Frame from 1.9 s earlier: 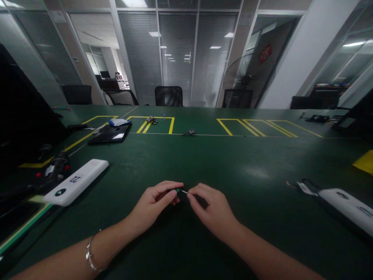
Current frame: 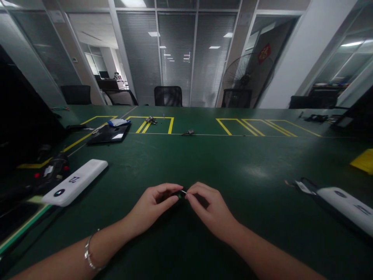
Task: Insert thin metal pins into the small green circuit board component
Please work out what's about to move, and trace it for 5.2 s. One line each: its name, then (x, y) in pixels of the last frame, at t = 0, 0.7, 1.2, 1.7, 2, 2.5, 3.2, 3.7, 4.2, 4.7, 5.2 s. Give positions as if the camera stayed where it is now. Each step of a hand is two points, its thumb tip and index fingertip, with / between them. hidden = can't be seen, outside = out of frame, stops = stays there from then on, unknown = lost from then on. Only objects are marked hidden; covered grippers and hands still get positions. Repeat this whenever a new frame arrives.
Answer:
small green circuit board: (179, 196) (173, 191) (174, 194) (174, 195) (177, 197) (177, 195) (180, 206) (180, 207) (182, 211) (177, 206) (179, 206)
small black plastic housing: (180, 194) (171, 189) (174, 194) (174, 196) (176, 197) (177, 196) (180, 206) (180, 208) (182, 211) (176, 205) (174, 210)
thin metal tool with dark handle: (187, 194) (186, 196) (186, 196) (186, 197) (185, 197) (188, 191) (188, 191) (187, 191) (187, 192) (184, 204) (185, 212)
left hand: (178, 199)/(184, 189) (175, 196)/(175, 187) (176, 197)/(180, 190) (177, 200)/(179, 192) (179, 201)/(180, 193) (175, 194)/(179, 190) (178, 208)/(184, 203) (180, 216)/(185, 203) (181, 215)/(187, 211) (172, 206)/(180, 205) (165, 206)/(183, 211)
right hand: (189, 196)/(185, 201) (188, 198)/(184, 203) (188, 198)/(184, 203) (187, 198)/(183, 204) (186, 199)/(183, 206) (190, 194)/(185, 201) (190, 193)/(185, 199) (189, 193)/(185, 200) (189, 195)/(185, 202) (187, 210)/(181, 210) (187, 215)/(184, 218)

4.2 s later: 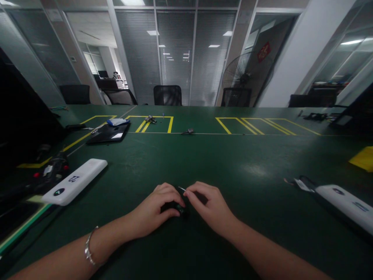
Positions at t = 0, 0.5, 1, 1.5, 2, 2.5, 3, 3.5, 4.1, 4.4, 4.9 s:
small green circuit board: (181, 209) (177, 205) (178, 204) (179, 204) (175, 190) (175, 193) (175, 192) (176, 195) (176, 193) stops
small black plastic housing: (181, 209) (175, 203) (173, 208) (176, 202) (173, 190) (173, 193) (173, 192) (174, 194) (171, 188) (168, 182) (172, 191)
thin metal tool with dark handle: (186, 191) (183, 202) (184, 210) (189, 202) (186, 193) (184, 196) (185, 194) (183, 196) (184, 194) stops
left hand: (180, 213)/(186, 209) (171, 205)/(179, 203) (165, 205)/(182, 209) (174, 208)/(184, 200) (173, 196)/(181, 189) (174, 198)/(181, 189) (175, 195)/(180, 189) (176, 198)/(180, 192) (173, 191)/(170, 177) (172, 189)/(170, 183) (173, 193)/(183, 183)
right hand: (188, 193)/(184, 200) (186, 208)/(180, 208) (186, 213)/(183, 216) (184, 208)/(181, 210) (187, 194)/(185, 202) (185, 196)/(184, 203) (186, 195)/(185, 201) (185, 197)/(184, 203) (185, 196)/(184, 202) stops

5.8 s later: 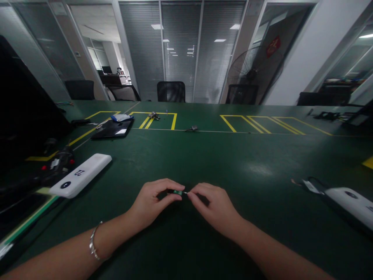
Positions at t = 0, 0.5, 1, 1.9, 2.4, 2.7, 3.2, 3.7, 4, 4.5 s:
small green circuit board: (178, 192) (179, 192) hidden hidden hidden (187, 203) (187, 203) (188, 199) (188, 192) (186, 194)
left hand: (180, 197)/(186, 190) (181, 198)/(184, 190) (183, 200)/(187, 201) (190, 225)/(184, 204) (184, 214)/(185, 196) (184, 214)/(185, 194) (177, 193)/(179, 175) (177, 193)/(184, 175) (184, 201)/(187, 181) (187, 209)/(185, 186)
right hand: (190, 195)/(188, 200) (189, 194)/(188, 202) (191, 190)/(189, 198) (190, 193)/(187, 199) (191, 192)/(187, 199) (190, 193)/(188, 200) (188, 214)/(185, 198) (189, 206)/(187, 198) (189, 199)/(188, 190) (187, 200)/(186, 194)

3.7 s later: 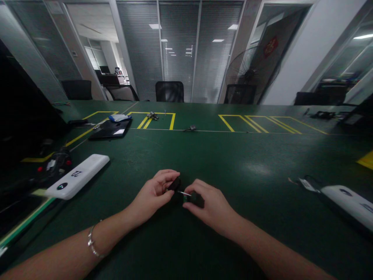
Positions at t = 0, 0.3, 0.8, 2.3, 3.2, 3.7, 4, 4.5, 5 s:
small green circuit board: (186, 199) (186, 192) (184, 194) (178, 185) (177, 189) (176, 192) (176, 193) (177, 190) (182, 193)
small black plastic housing: (175, 185) (180, 190) (181, 193) (177, 185) (176, 190) (176, 193) (176, 193) (176, 190) (181, 192)
left hand: (176, 193)/(182, 175) (182, 200)/(185, 180) (185, 209)/(183, 186) (179, 189)/(175, 176) (180, 195)/(184, 184) (179, 197)/(185, 188) (179, 200)/(185, 192) (180, 195)/(183, 186) (182, 198)/(187, 181)
right hand: (187, 206)/(185, 197) (187, 199)/(186, 190) (185, 200)/(184, 193) (190, 191)/(188, 197) (190, 191)/(187, 197) (189, 194)/(186, 199) stops

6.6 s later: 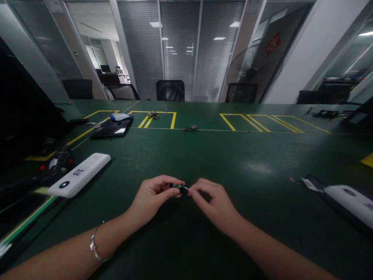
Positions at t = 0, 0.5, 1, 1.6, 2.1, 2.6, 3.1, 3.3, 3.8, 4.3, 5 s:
small green circuit board: (179, 187) hidden hidden hidden hidden hidden hidden (187, 191) (185, 193) (186, 194) (179, 191)
small black plastic housing: (178, 187) (181, 203) (178, 198) (178, 201) (176, 197) (177, 198) (176, 189) (177, 189) (181, 193) stops
thin metal tool with dark handle: (189, 190) (191, 186) (190, 187) (191, 192) (191, 191) (191, 191) (191, 196) (194, 192) (195, 197) (195, 197) (194, 191)
left hand: (180, 191)/(182, 184) (183, 201)/(187, 203) (183, 202)/(185, 194) (177, 208)/(180, 201) (174, 202)/(178, 197) (176, 205)/(181, 199) (174, 192)/(182, 174) (176, 196)/(184, 178) (184, 205)/(190, 186) (187, 206)/(190, 184) (182, 195)/(186, 185)
right hand: (191, 191)/(188, 198) (193, 188)/(190, 195) (192, 188)/(190, 195) (191, 203)/(184, 192) (192, 200)/(185, 185) (191, 204)/(183, 187) (190, 204)/(182, 185) (191, 197)/(187, 178) (190, 200)/(184, 183) (190, 200)/(185, 182) (190, 196)/(189, 180)

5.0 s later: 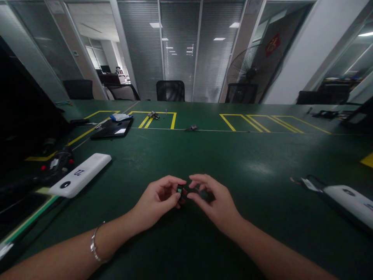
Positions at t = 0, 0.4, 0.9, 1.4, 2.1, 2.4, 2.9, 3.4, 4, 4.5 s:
right hand: (191, 196)/(189, 180) (193, 190)/(190, 187) (190, 193)/(188, 200) (190, 194)/(188, 200) (189, 195)/(187, 203) (190, 194)/(188, 203) (191, 191)/(188, 199) (192, 190)/(189, 196) (191, 193)/(191, 201) (190, 193)/(190, 202)

